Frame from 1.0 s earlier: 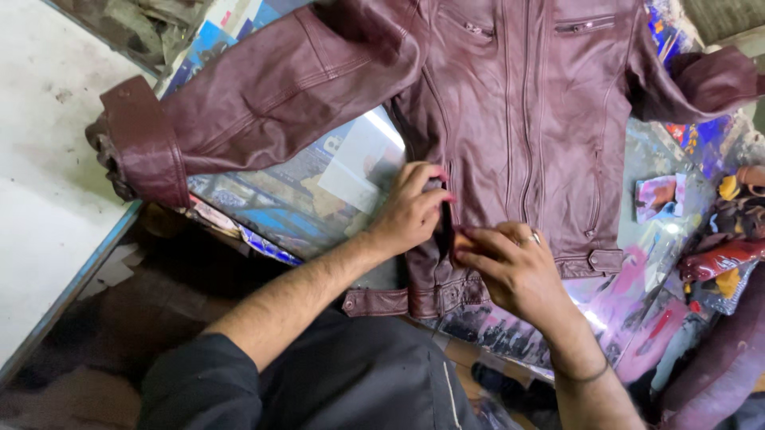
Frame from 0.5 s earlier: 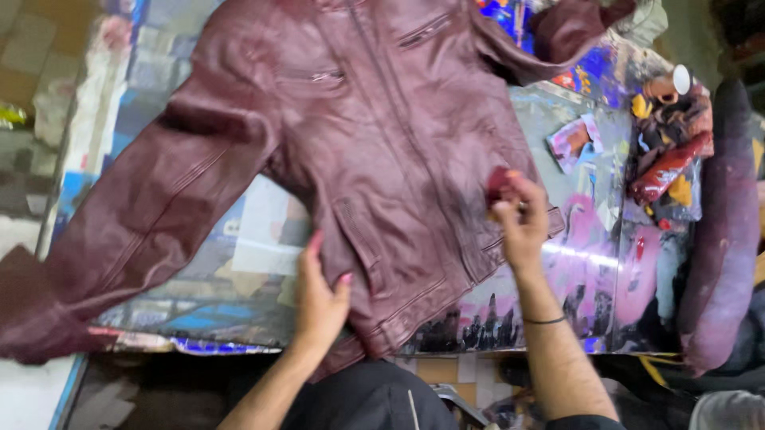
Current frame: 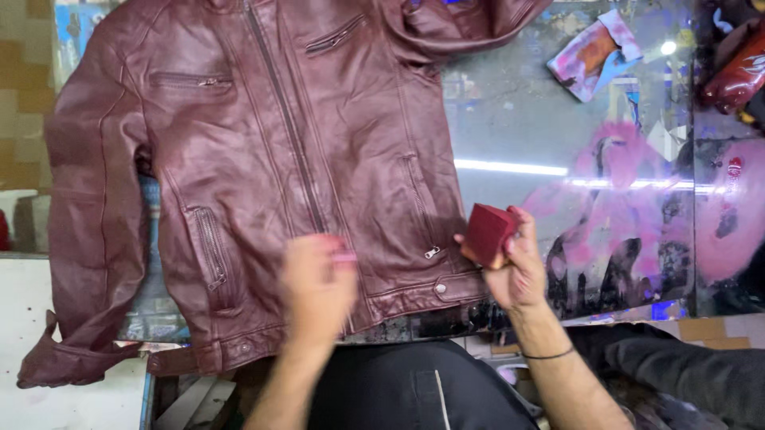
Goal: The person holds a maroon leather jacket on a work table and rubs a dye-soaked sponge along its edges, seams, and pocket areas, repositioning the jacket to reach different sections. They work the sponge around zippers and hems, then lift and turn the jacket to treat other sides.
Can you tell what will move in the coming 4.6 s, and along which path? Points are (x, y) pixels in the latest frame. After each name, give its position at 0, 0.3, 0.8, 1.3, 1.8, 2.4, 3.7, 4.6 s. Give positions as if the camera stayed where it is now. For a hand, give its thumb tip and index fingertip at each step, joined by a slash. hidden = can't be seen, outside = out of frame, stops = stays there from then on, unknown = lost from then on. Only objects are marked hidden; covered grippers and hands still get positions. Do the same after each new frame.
maroon leather jacket: (287, 161) (294, 160) (307, 163) (305, 165) (304, 158) (313, 157) stops
dye-soaked sponge: (488, 234) (485, 192) (455, 181) (454, 147) (424, 176) (436, 178) (487, 221) (438, 163)
left hand: (337, 261)/(327, 247) (445, 225)/(418, 196) (418, 218)/(394, 194) (406, 201)/(362, 178) (418, 209)/(371, 181) (443, 248)/(397, 217) (425, 262)/(414, 237) (435, 261)/(431, 256)
right hand: (511, 238)/(513, 207) (508, 195)/(506, 165) (467, 181)/(473, 156) (459, 169)/(462, 148) (441, 182)/(421, 174) (455, 207)/(434, 201) (482, 224)/(469, 213) (450, 179)/(436, 165)

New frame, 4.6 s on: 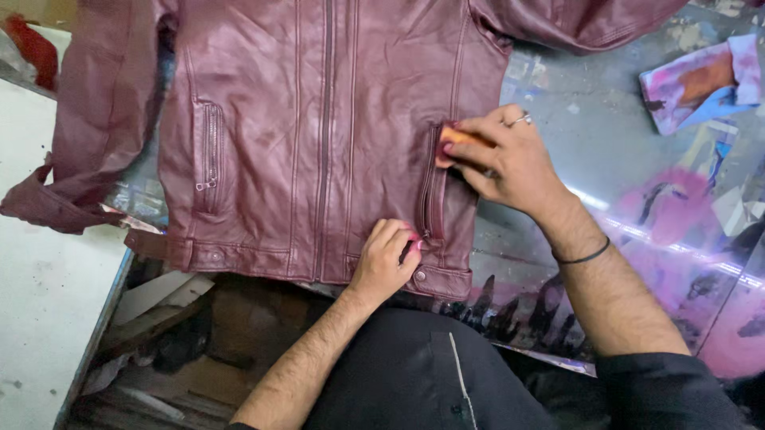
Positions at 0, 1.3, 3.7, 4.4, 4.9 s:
maroon leather jacket: (325, 90) (321, 88) (359, 33) (348, 144) (374, 170)
dye-soaked sponge: (455, 143) (569, 249) (444, 171) (684, 23) (678, 185)
left hand: (416, 245)/(413, 238) (208, 110)/(168, 94) (310, 62)/(297, 38) (249, 201)/(247, 198) (297, 299)/(270, 295)
right hand: (462, 165)/(451, 145) (579, 254)/(625, 243) (448, 178)/(478, 157) outside (731, 202)/(753, 142)

